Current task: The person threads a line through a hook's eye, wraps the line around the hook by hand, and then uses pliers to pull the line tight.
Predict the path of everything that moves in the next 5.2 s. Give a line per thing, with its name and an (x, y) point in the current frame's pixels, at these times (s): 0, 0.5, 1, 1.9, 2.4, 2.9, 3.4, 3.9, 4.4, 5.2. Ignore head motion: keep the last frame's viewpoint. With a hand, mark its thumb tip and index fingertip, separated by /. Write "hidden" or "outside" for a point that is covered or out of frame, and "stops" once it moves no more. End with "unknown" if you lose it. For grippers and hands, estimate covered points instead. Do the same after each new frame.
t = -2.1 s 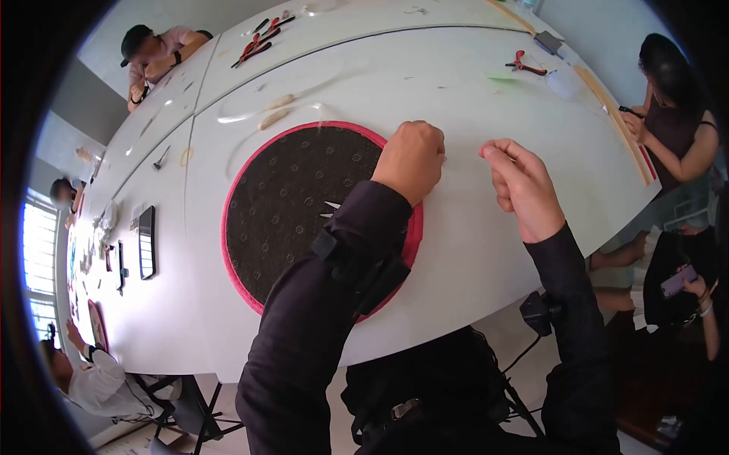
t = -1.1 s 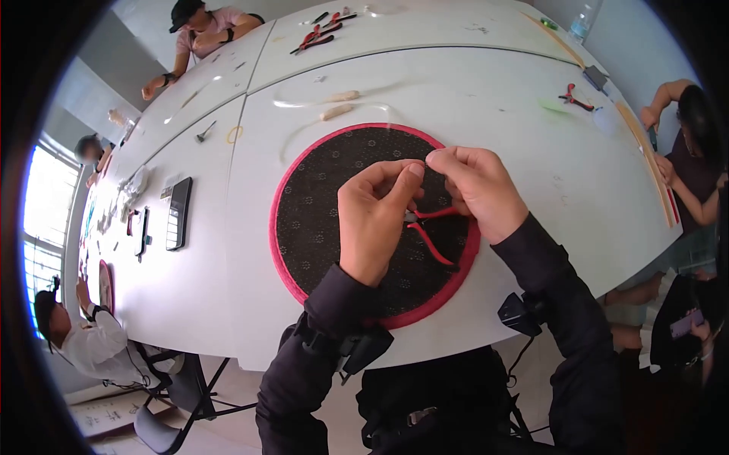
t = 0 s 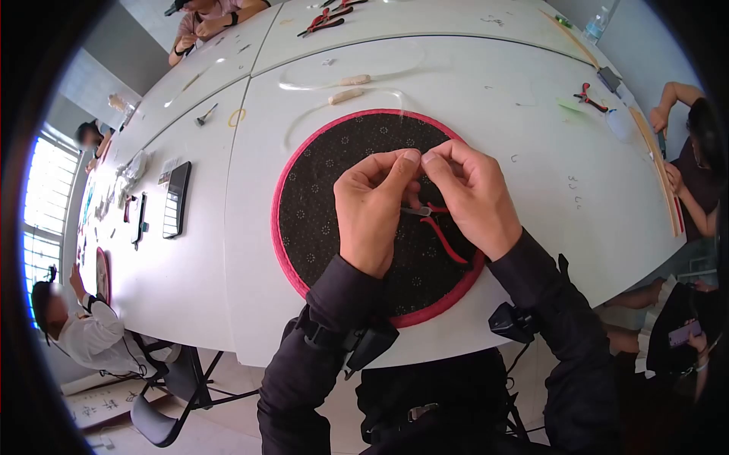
thin clear fishing line: (420, 157) (415, 168) (427, 160) (431, 158) (409, 128) (442, 169) (445, 174) (437, 166) (435, 173) (432, 175)
small metal fishing hook: (420, 156) hidden hidden hidden hidden hidden hidden hidden (429, 182) (428, 183)
left hand: (412, 154)/(418, 160) (410, 150)/(416, 159) (421, 170)/(415, 166) (423, 163)/(429, 174) (394, 139)/(410, 154) (412, 183)/(411, 180) (422, 195)/(423, 192) (416, 189)/(413, 183) stops
right hand: (428, 155)/(426, 172) (424, 174)/(428, 182) (437, 162)/(440, 155) (438, 151)/(438, 151) (441, 154)/(432, 162) (481, 136)/(462, 119) (464, 165)/(445, 155) (448, 148)/(444, 160) (443, 162)/(442, 168) (445, 166)/(445, 173)

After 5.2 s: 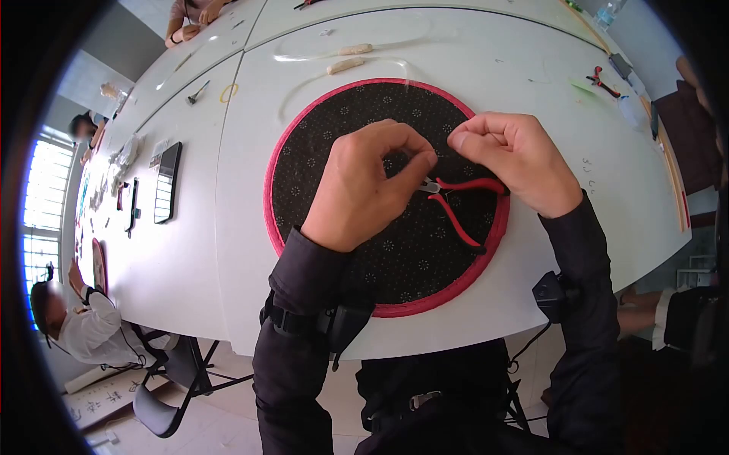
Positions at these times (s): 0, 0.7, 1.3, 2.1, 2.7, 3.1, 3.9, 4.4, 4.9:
thin clear fishing line: (443, 148) (444, 150) (443, 148) (443, 150) (442, 139) (433, 133) (447, 141) (435, 123) (442, 145)
small metal fishing hook: (439, 156) (441, 153) (442, 150) (442, 151) (436, 142) (424, 131) (427, 128) (428, 126) hidden
left hand: (428, 159)/(424, 154) (425, 161)/(422, 154) (427, 159)/(427, 149) (431, 160)/(428, 153) (428, 149)/(425, 150) (414, 134)/(415, 136) (436, 152)/(433, 151) (419, 132)/(415, 131) (431, 159)/(428, 154)
right hand: (457, 138)/(457, 147) (455, 145)/(453, 154) (451, 144)/(447, 154) (452, 147)/(448, 159) (458, 131)/(452, 139) (451, 135)/(448, 138) (454, 139)/(453, 146) (440, 144)/(438, 148) (450, 142)/(452, 138)

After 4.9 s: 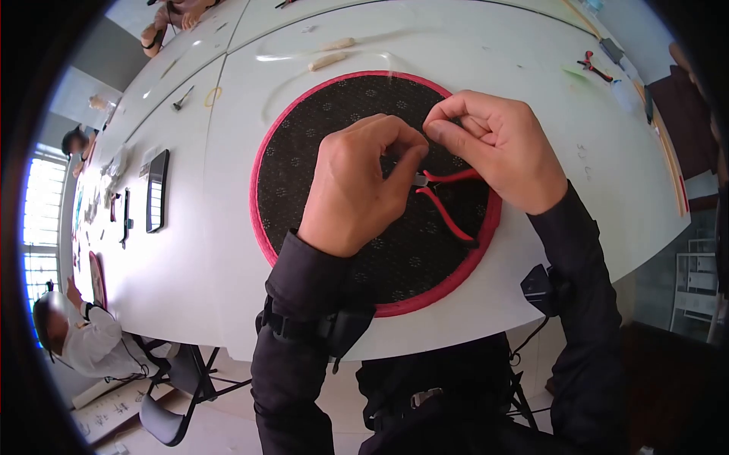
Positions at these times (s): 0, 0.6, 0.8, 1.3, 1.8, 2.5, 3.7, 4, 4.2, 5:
thin clear fishing line: (427, 136) (434, 132) (428, 129) (417, 122) (437, 132) (419, 124) (427, 121) (425, 124) (414, 120) (407, 121)
small metal fishing hook: hidden hidden hidden (414, 120) (416, 120) (418, 119) hidden hidden (405, 113) (399, 112)
left hand: (416, 152)/(412, 147) (425, 143)/(420, 140) (416, 134)/(414, 132) (401, 128)/(397, 123) (430, 150)/(423, 145) (407, 124)/(404, 121) (415, 139)/(408, 136) (415, 136)/(410, 134) (398, 122)/(393, 122) (390, 118)/(384, 119)
right hand: (435, 132)/(437, 129) (434, 129)/(431, 139) (430, 130)/(428, 139) (424, 140)/(428, 143) (439, 119)/(435, 126) (427, 132)/(421, 139) (443, 113)/(433, 119) (436, 120)/(427, 125) (430, 125)/(421, 129) (430, 142)/(429, 132)

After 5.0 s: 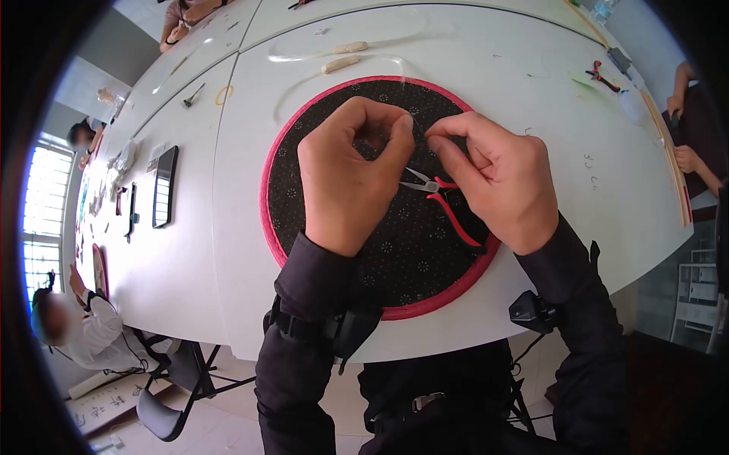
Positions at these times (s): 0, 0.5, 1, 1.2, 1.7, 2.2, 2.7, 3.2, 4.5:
thin clear fishing line: (421, 127) (437, 139) (449, 143) (449, 139) (437, 135) (449, 144) (436, 137) (443, 146) (446, 145)
small metal fishing hook: (415, 118) hidden hidden hidden (436, 129) (436, 130) (436, 130) hidden hidden
left hand: (406, 124)/(399, 124) (426, 154)/(423, 147) (442, 160)/(434, 153) (442, 154)/(433, 146) (420, 137)/(416, 133) (438, 162)/(434, 157) (421, 138)/(417, 134) (435, 158)/(431, 154) (438, 162)/(434, 156)
right hand: (444, 149)/(443, 139) (448, 137)/(449, 130) (449, 131)/(445, 142) (453, 130)/(448, 145) (444, 145)/(438, 147) (454, 132)/(449, 136) (443, 146)/(438, 151) (452, 139)/(453, 138) (449, 135)/(450, 136)

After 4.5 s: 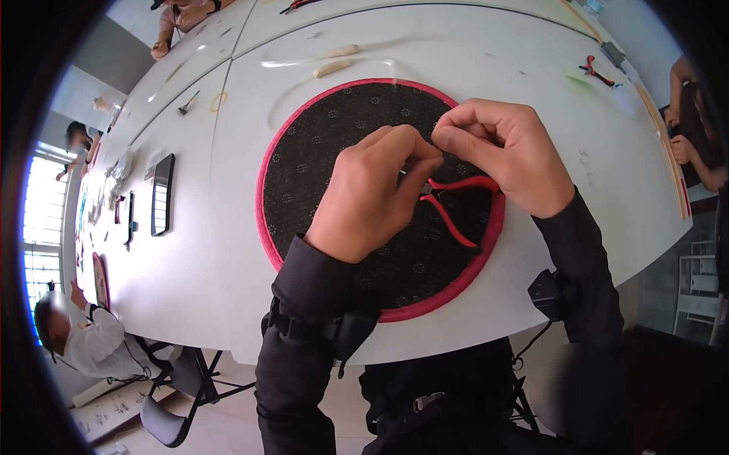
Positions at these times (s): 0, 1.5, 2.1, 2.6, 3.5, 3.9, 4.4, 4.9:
thin clear fishing line: (437, 147) (427, 133) (433, 141) (441, 142) (435, 146) (441, 146) (430, 132) (439, 144)
left hand: (430, 163)/(426, 158) (412, 134)/(410, 129) (419, 155)/(416, 151) (432, 160)/(426, 151) (423, 159)/(420, 153) (431, 163)/(430, 158) (411, 138)/(409, 134) (423, 160)/(420, 153)

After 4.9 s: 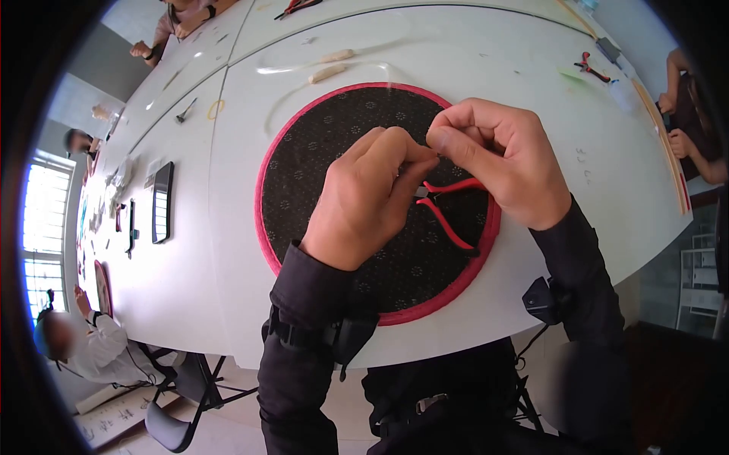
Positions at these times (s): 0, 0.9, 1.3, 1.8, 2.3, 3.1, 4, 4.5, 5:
red-handled pliers: (442, 201) (442, 201) (442, 201) (442, 201) (442, 201) (442, 201) (473, 177) (436, 177) (450, 161)
thin clear fishing line: (433, 148) (423, 138) (421, 145) (438, 152) (436, 153) (413, 126) (406, 129) (400, 126) (405, 120)
small metal fishing hook: (423, 133) (422, 133) hidden hidden hidden (368, 124) hidden hidden hidden
left hand: (418, 164)/(414, 157) (406, 144)/(400, 141) (405, 152)/(402, 149) (429, 171)/(427, 167) (425, 165)/(428, 163) (357, 122)/(366, 128) (371, 123)/(370, 123) (382, 129)/(379, 127) (384, 136)/(385, 137)
right hand: (438, 137)/(436, 139) (430, 140)/(424, 147) (432, 147)/(429, 150) (443, 139)/(430, 143) (436, 144)/(433, 158) (477, 136)/(452, 152) (484, 192)/(473, 182) (426, 157)/(427, 192) (444, 148)/(449, 184)

